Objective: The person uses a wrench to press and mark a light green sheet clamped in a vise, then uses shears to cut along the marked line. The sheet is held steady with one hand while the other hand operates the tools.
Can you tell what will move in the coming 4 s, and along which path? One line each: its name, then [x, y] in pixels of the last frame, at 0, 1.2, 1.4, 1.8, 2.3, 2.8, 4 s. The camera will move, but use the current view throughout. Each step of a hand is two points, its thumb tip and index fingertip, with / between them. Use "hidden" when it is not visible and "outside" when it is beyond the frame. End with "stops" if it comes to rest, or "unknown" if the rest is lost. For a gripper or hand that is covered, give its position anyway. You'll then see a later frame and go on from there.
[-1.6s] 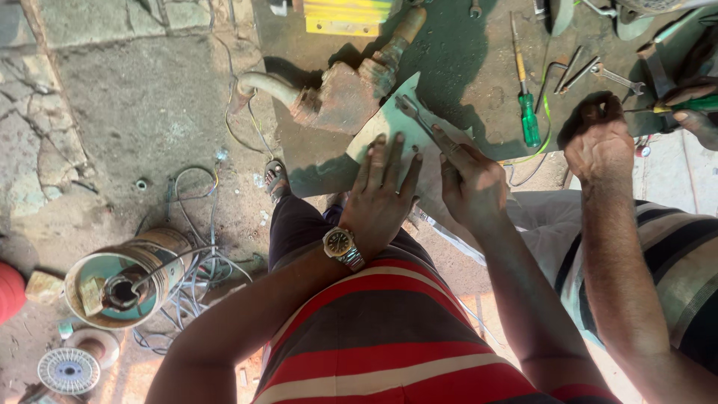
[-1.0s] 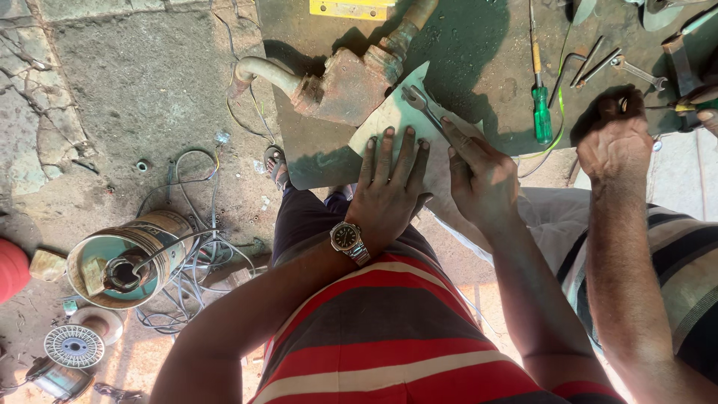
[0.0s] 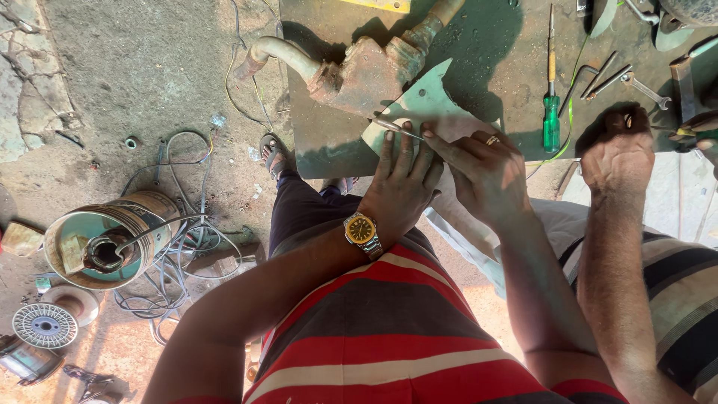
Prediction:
large steel open-end wrench: [404, 131] [392, 132] [391, 132] [382, 132] [369, 141] [385, 133] [402, 132]
right hand: [448, 155]/[430, 133] [462, 154]/[418, 135] [461, 153]/[417, 139] [452, 151]/[402, 134] [448, 163]/[396, 142] [447, 158]/[406, 135] [456, 167]/[428, 136]

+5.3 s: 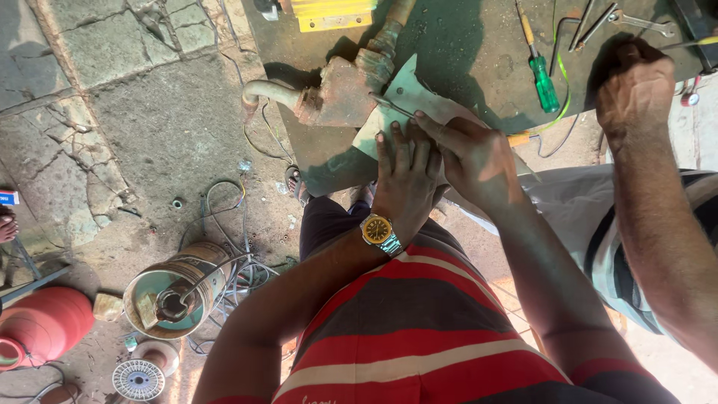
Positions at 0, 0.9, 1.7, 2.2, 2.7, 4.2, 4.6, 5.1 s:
large steel open-end wrench: [402, 110] [411, 98] [413, 100] [440, 89] [441, 77] [409, 97] [414, 97] [434, 102]
light green gasket sheet: [424, 110] [414, 111] [414, 111] [433, 119] [430, 117] [455, 141] [467, 142] [475, 143]
left hand: [446, 185]/[429, 138] [447, 183]/[430, 130] [446, 185]/[428, 130] [445, 186]/[426, 131] [445, 186]/[425, 132] [411, 178]/[416, 137] [413, 183]/[417, 128] [408, 193]/[423, 136]
right hand: [440, 141]/[420, 113] [455, 132]/[435, 101] [458, 129]/[431, 105] [475, 129]/[457, 89] [461, 119]/[450, 85] [417, 146]/[420, 112] [423, 141]/[428, 117] [442, 143]/[445, 118]

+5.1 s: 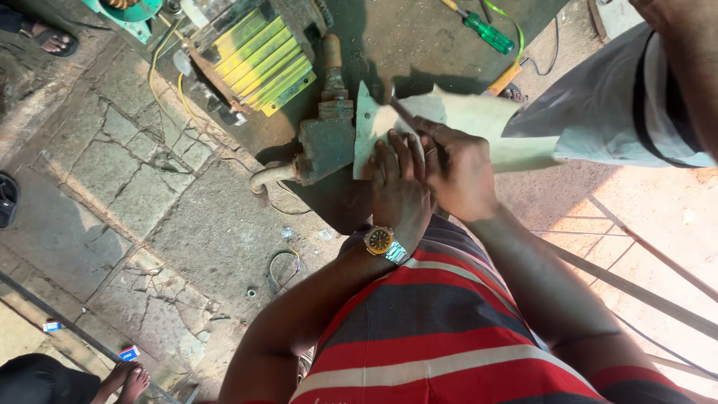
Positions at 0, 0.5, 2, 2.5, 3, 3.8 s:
large steel open-end wrench: [402, 112] [422, 104] [430, 127] [435, 125] [451, 118] [449, 127]
light green gasket sheet: [458, 118] [463, 123] [467, 126] [468, 124] [474, 125] [472, 129]
left hand: [426, 187]/[412, 137] [427, 178]/[411, 132] [391, 154]/[388, 112] [395, 155]/[386, 110] [395, 156]/[388, 110] [391, 156]/[391, 114]
right hand: [426, 139]/[418, 119] [442, 142]/[435, 118] [453, 160]/[449, 138] [458, 157]/[455, 136] [458, 158]/[454, 142] [459, 167]/[454, 148]

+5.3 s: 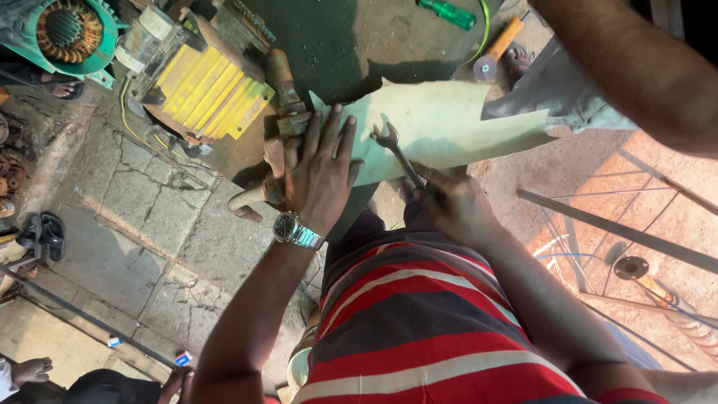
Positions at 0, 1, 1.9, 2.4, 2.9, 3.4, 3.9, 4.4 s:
large steel open-end wrench: [403, 160] [377, 180] [377, 175] [382, 174] [391, 186] [385, 187] [373, 197] [370, 200]
light green gasket sheet: [432, 120] [405, 141] [405, 140] [405, 139] [406, 141] [409, 144] stops
left hand: [360, 163]/[349, 115] [347, 176]/[340, 131] [347, 178]/[339, 132] [347, 174]/[338, 129] [346, 175]/[338, 130] [348, 174]/[340, 129] [339, 175]/[338, 129] [339, 178]/[340, 132]
right hand: [418, 188]/[414, 158] [375, 218]/[389, 192] [401, 220]/[398, 195] [403, 215]/[400, 192] [399, 220]/[398, 196] [389, 223]/[392, 201] [387, 236]/[387, 213] [384, 236]/[387, 214]

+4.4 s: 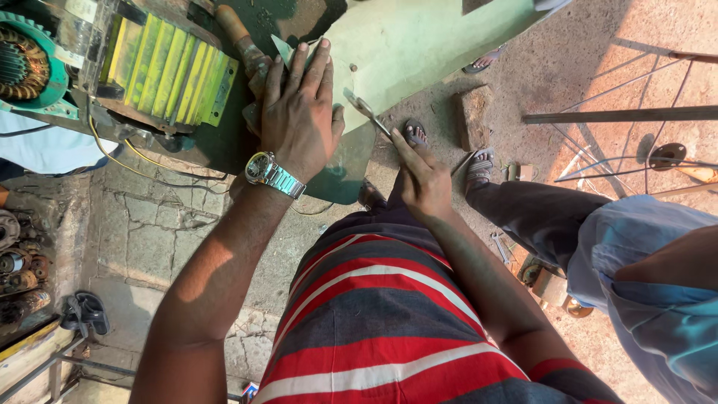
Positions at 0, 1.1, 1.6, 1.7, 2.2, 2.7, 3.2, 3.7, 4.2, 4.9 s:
large steel open-end wrench: [379, 123] [354, 54] [370, 48] [380, 62] [344, 115] [345, 133] [348, 133] outside outside outside
light green gasket sheet: [406, 45] [415, 9] outside outside [406, 5] [425, 23] [422, 11] [368, 50] [379, 77] [377, 137]
left hand: [340, 112]/[325, 58] [302, 68]/[305, 55] [310, 60]/[302, 51] [313, 56]/[304, 54] [305, 51]/[303, 37] outside [310, 51]/[307, 25] [316, 64]/[299, 51] [296, 109]/[295, 107] [272, 170]/[228, 143]
right hand: [407, 160]/[402, 129] [353, 66]/[359, 53] [376, 48]/[369, 38] [369, 58]/[365, 51] [354, 97]/[336, 86] [362, 101]/[344, 94] [356, 99]/[339, 88] outside outside [392, 62]/[379, 53]

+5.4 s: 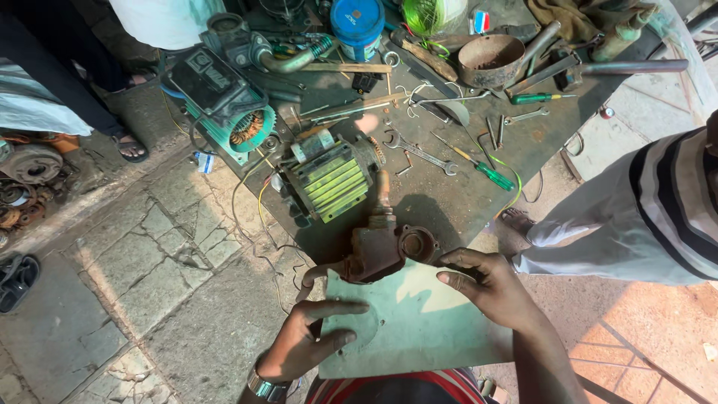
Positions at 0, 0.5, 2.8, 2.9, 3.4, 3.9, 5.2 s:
light green gasket sheet: [413, 321] [377, 304] hidden hidden [394, 211] [322, 174] [364, 182]
large metal shears: hidden hidden hidden hidden hidden [519, 125] [463, 165]
left hand: [350, 336]/[361, 308] [299, 329]/[306, 301] unknown
right hand: [442, 280]/[441, 266] [508, 245]/[514, 229] unknown

